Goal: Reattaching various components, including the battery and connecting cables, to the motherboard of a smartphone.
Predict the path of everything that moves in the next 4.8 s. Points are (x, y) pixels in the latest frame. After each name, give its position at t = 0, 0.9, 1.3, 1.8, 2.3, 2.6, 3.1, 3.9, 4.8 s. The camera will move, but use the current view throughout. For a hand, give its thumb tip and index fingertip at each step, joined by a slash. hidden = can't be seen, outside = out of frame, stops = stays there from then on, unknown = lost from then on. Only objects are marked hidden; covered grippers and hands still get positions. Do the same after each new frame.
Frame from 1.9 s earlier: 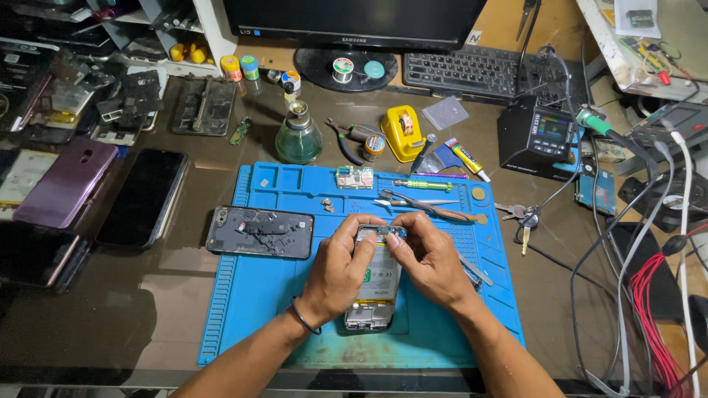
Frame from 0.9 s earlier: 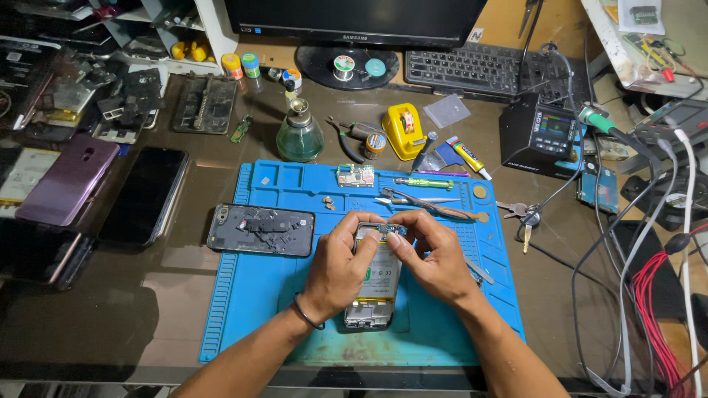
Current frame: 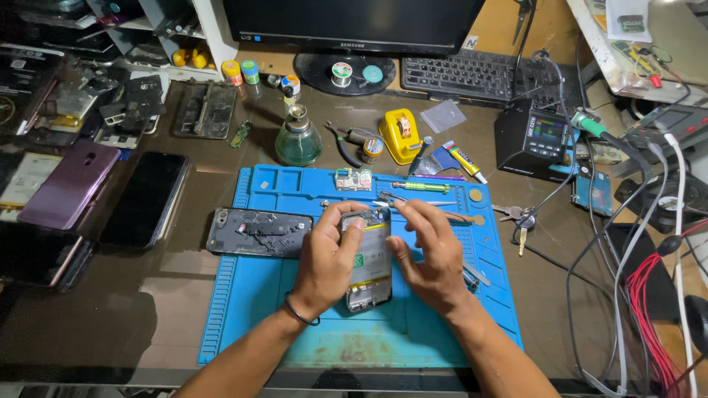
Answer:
opened smartphone with exposed battery: (367, 260) (362, 255) (361, 255) (364, 253) (365, 252) (361, 254) (370, 261) (368, 252) (396, 246)
left hand: (354, 224)/(365, 209) (355, 220)/(363, 202) (356, 221)/(365, 200) (350, 218)/(363, 199) (352, 218)/(366, 201) (353, 211)/(365, 205) (365, 217)/(379, 213) (342, 212)/(348, 210) (362, 229)/(374, 222)
right hand: (395, 235)/(398, 202) (388, 238)/(365, 216) (387, 240)/(367, 218) (395, 240)/(370, 219) (407, 238)/(376, 213) (400, 233)/(390, 205) (387, 227)/(384, 215) (377, 242)/(377, 208) (394, 237)/(391, 211)

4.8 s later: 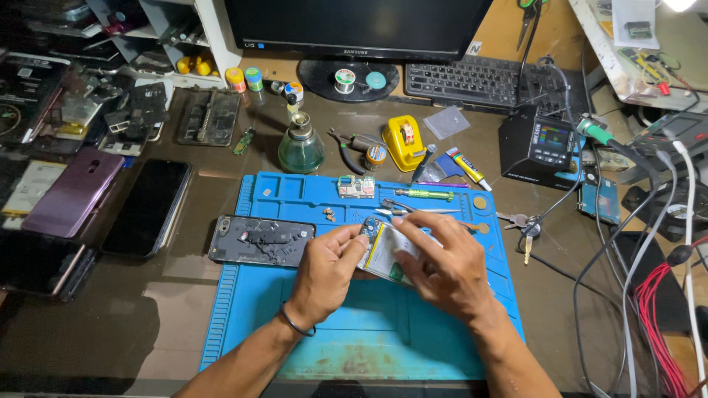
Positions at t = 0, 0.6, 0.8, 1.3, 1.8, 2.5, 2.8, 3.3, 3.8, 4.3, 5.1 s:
opened smartphone with exposed battery: (400, 256) (394, 246) (394, 247) (394, 250) (393, 252) (390, 260) (379, 273) (365, 268) (366, 271) stops
left hand: (365, 239)/(378, 231) (361, 238)/(374, 226) (359, 240)/(372, 228) (357, 242)/(372, 234) (357, 245)/(373, 238) (360, 241)/(373, 223) (371, 242)/(373, 220) (376, 247)/(390, 230) (376, 248)/(385, 218) (377, 250)/(383, 216) (372, 265)/(375, 216)
right hand: (398, 248)/(395, 222) (375, 266)/(371, 232) (375, 263)/(370, 234) (374, 268)/(369, 242) (373, 268)/(363, 243) (377, 281)/(393, 231) (391, 266)/(394, 246) (384, 254)/(394, 234) (393, 250)/(379, 239) (395, 253)/(378, 238) (389, 261)/(371, 240)

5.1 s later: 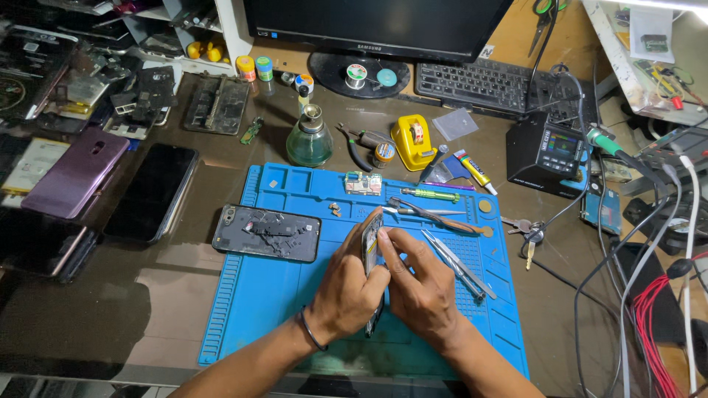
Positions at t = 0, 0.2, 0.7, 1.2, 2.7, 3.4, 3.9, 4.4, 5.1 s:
left hand: (379, 263)/(383, 214) (381, 268)/(385, 215) (375, 262)/(382, 212) (379, 260)/(380, 211) (385, 252)/(384, 243) (386, 254)/(380, 254) (385, 255)/(385, 253) (386, 252)/(385, 251) (382, 244)/(377, 233)
right hand: (397, 259)/(380, 237) (400, 258)/(383, 237) (395, 261)/(379, 239) (394, 262)/(379, 239) (399, 250)/(395, 231) (397, 258)/(398, 248) (397, 256)/(396, 250) (396, 255)/(394, 249) (392, 246)/(388, 243)

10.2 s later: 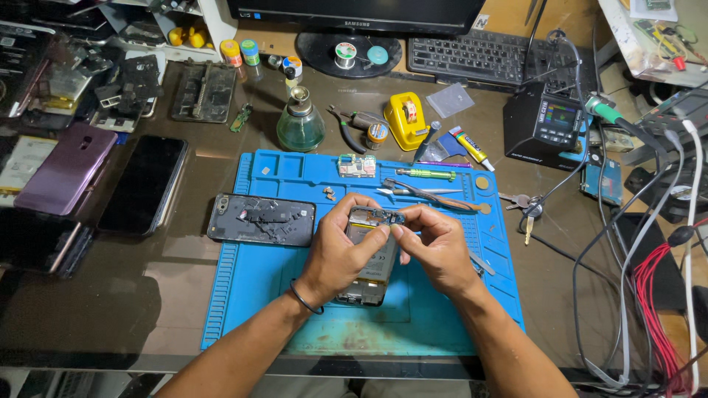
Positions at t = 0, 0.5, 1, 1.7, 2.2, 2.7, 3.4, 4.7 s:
opened smartphone with exposed battery: (368, 256) (378, 252) (367, 249) (379, 287) (375, 281) (375, 281) (375, 281) (384, 281)
small black plastic speaker cover: (274, 217) (274, 217) (274, 217) (274, 217) (275, 213) (316, 204) (419, 228) (429, 281)
left hand: (385, 228)/(379, 211) (411, 277)/(380, 205) (382, 277)/(386, 213) (394, 322)/(412, 264) (279, 221)/(277, 208) (321, 207)/(321, 202) (402, 253)/(392, 215) (397, 306)/(404, 257)
right hand: (394, 227)/(392, 226) (404, 224)/(399, 218) (397, 251)/(396, 242) (483, 177)/(485, 199) (472, 186)/(478, 199) (466, 189)/(468, 188) (429, 224)/(426, 222) (431, 266)/(428, 256)

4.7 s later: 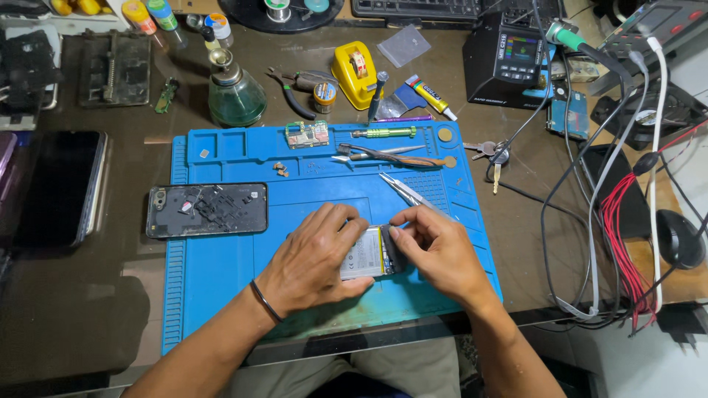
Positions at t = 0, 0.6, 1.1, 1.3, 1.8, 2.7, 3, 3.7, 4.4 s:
opened smartphone with exposed battery: (352, 254) (344, 248) (342, 246) (342, 244) (349, 238) (346, 230) (348, 231) (338, 235) (340, 230)
small black plastic speaker cover: (395, 249) (388, 242) (383, 235) (385, 234) (389, 234) (382, 219) (379, 219) (369, 226) (370, 219)
left hand: (365, 279)/(366, 228) (365, 273)/(368, 219) (366, 266)/(374, 222) (368, 267)/(372, 223) (377, 262)/(379, 221) (374, 256)/(366, 202) (376, 216)/(373, 204) (359, 211)/(360, 208) (360, 205)/(363, 199)
right hand: (397, 232)/(393, 222) (392, 225)/(390, 217) (386, 232)/(384, 215) (388, 241)/(387, 209) (407, 236)/(403, 213) (387, 230)/(382, 227) (382, 234)/(379, 228) (369, 246)/(366, 238) (373, 245)/(373, 238)

